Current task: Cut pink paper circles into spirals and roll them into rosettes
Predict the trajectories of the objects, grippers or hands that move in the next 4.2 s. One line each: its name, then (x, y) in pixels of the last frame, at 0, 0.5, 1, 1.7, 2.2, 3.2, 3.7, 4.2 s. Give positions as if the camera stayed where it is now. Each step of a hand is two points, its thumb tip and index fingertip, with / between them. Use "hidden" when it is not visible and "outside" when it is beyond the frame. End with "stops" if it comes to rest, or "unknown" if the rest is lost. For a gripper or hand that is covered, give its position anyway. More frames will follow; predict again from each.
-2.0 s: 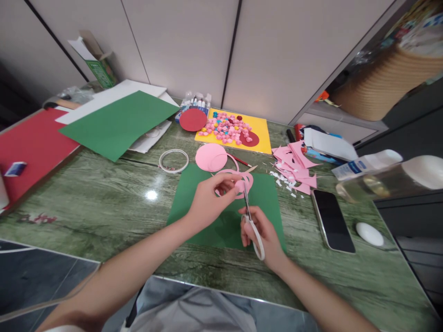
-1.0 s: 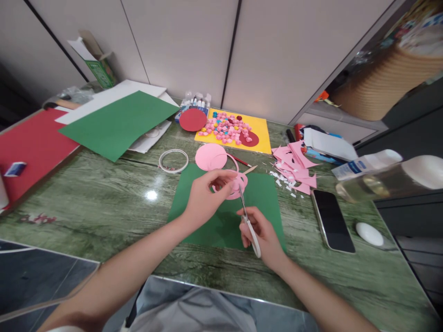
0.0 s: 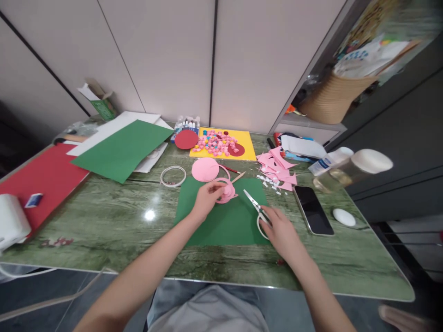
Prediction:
white-handled scissors: (258, 209) (264, 229) (319, 281) stops
pink paper spiral: (226, 191) (229, 195) (227, 196) (233, 194) (236, 188) (228, 196) (230, 201) (243, 178)
left hand: (224, 189)/(226, 187) (229, 195)/(230, 191) (227, 193)/(229, 185) (233, 196)/(234, 192) (226, 188)/(225, 185) (228, 193)/(222, 178) (231, 199)/(230, 182) (221, 184)/(223, 183)
right hand: (263, 219)/(259, 207) (264, 223)/(260, 211) (242, 200)/(239, 185) (236, 194)/(237, 192) (241, 190)/(240, 187) (233, 197)/(233, 189) (235, 200)/(236, 198) (250, 183)/(250, 182)

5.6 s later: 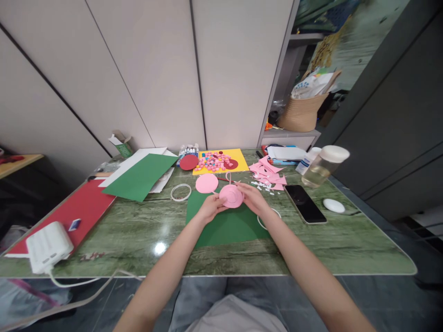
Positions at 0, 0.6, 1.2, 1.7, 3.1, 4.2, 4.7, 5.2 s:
pink paper spiral: (231, 196) (235, 188) (223, 199) (231, 205) (238, 185) (235, 184) (232, 186) (228, 200)
left hand: (229, 199)/(230, 197) (223, 190)/(227, 195) (221, 195)/(227, 193) (226, 198)/(231, 196) (241, 212)/(247, 209) (227, 196)/(229, 189) (223, 191)/(225, 186) (226, 196)/(227, 189)
right hand: (238, 188)/(234, 185) (240, 191)/(233, 185) (228, 206)/(222, 199) (236, 191)/(231, 189) (242, 185)/(241, 182) (240, 186)/(239, 180) (237, 188)/(236, 182) (232, 196)/(230, 188)

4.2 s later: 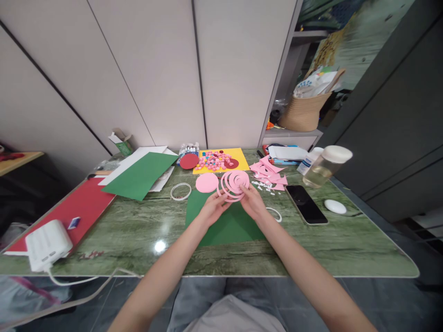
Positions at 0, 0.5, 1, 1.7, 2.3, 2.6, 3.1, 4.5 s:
pink paper spiral: (235, 184) (233, 185) (228, 200) (235, 198) (237, 190) (231, 194) (231, 205) (235, 211)
left hand: (227, 195)/(229, 189) (223, 191)/(225, 185) (226, 196)/(227, 189) (214, 187)/(217, 186) (236, 204)/(237, 191) (225, 192)/(226, 186) (227, 201)/(229, 198) (204, 194)/(207, 189)
right hand: (240, 185)/(239, 179) (237, 188)/(236, 182) (232, 195)/(230, 187) (237, 193)/(234, 189) (238, 187)/(237, 183) (235, 192)/(233, 185) (237, 201)/(234, 197) (242, 193)/(238, 191)

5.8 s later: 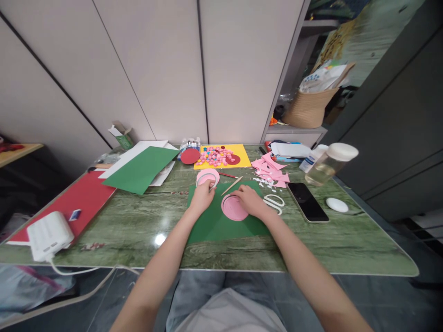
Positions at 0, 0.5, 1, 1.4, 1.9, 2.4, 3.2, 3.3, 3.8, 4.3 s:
roll of white tape: (207, 180) (208, 180) (225, 182) (224, 180) (223, 179) (224, 180) (221, 181) stops
left hand: (214, 189)/(216, 183) (216, 189)/(218, 183) (228, 191)/(230, 182) (228, 192)/(231, 183) (229, 193)/(232, 184) (229, 194)/(233, 187) (229, 194)/(232, 187) (229, 194)/(232, 187) (229, 195)/(232, 189) (230, 196)/(233, 192)
right hand: (238, 196)/(232, 195) (239, 196)/(230, 194) (235, 190)/(232, 176) (237, 189)/(233, 181) (238, 188)/(234, 178) (238, 189)/(238, 184) (239, 187)/(233, 183) (239, 187)/(233, 185) (237, 190)/(236, 191) (237, 190)/(238, 193)

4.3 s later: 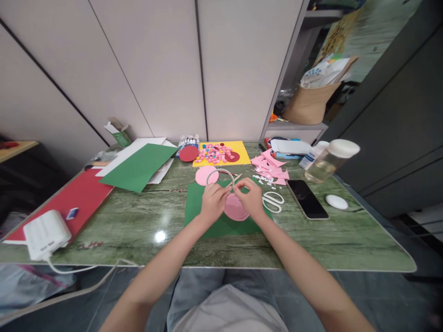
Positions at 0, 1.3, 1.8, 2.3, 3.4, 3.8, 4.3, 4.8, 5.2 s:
roll of white tape: (220, 181) (181, 178) stops
small piece of white tape: hidden (227, 185) (229, 187) (231, 188) (238, 195) (245, 197) (236, 204) stops
left hand: (229, 194)/(232, 190) (225, 186)/(228, 188) (226, 189)/(226, 191) (231, 195)/(233, 196) (226, 211)/(232, 205) stops
right hand: (237, 188)/(237, 191) (232, 194)/(225, 183) (238, 187)/(234, 185) (234, 190)/(235, 192) (246, 197)/(241, 197) (247, 197)/(246, 199) (243, 203)/(238, 205) stops

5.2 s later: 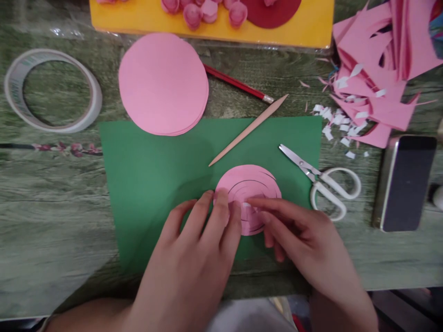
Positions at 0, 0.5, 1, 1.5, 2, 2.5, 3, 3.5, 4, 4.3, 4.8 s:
left hand: (220, 237)/(238, 208) (221, 236)/(239, 207) (222, 236)/(236, 207) (225, 236)/(237, 207) (226, 238)/(240, 207) (229, 233)/(241, 209) (230, 231)/(243, 207) (230, 234)/(244, 211) (230, 240)/(245, 215) (231, 248)/(239, 224) (211, 246)/(234, 218)
right hand: (263, 215)/(248, 203) (260, 211)/(250, 207) (259, 210)/(249, 207) (258, 210)/(249, 207) (257, 210)/(249, 205) (261, 210)/(264, 188) (262, 223)/(249, 207) (257, 221)/(249, 203) (263, 232)/(249, 208) (254, 236)/(243, 221) (240, 247)/(235, 222)

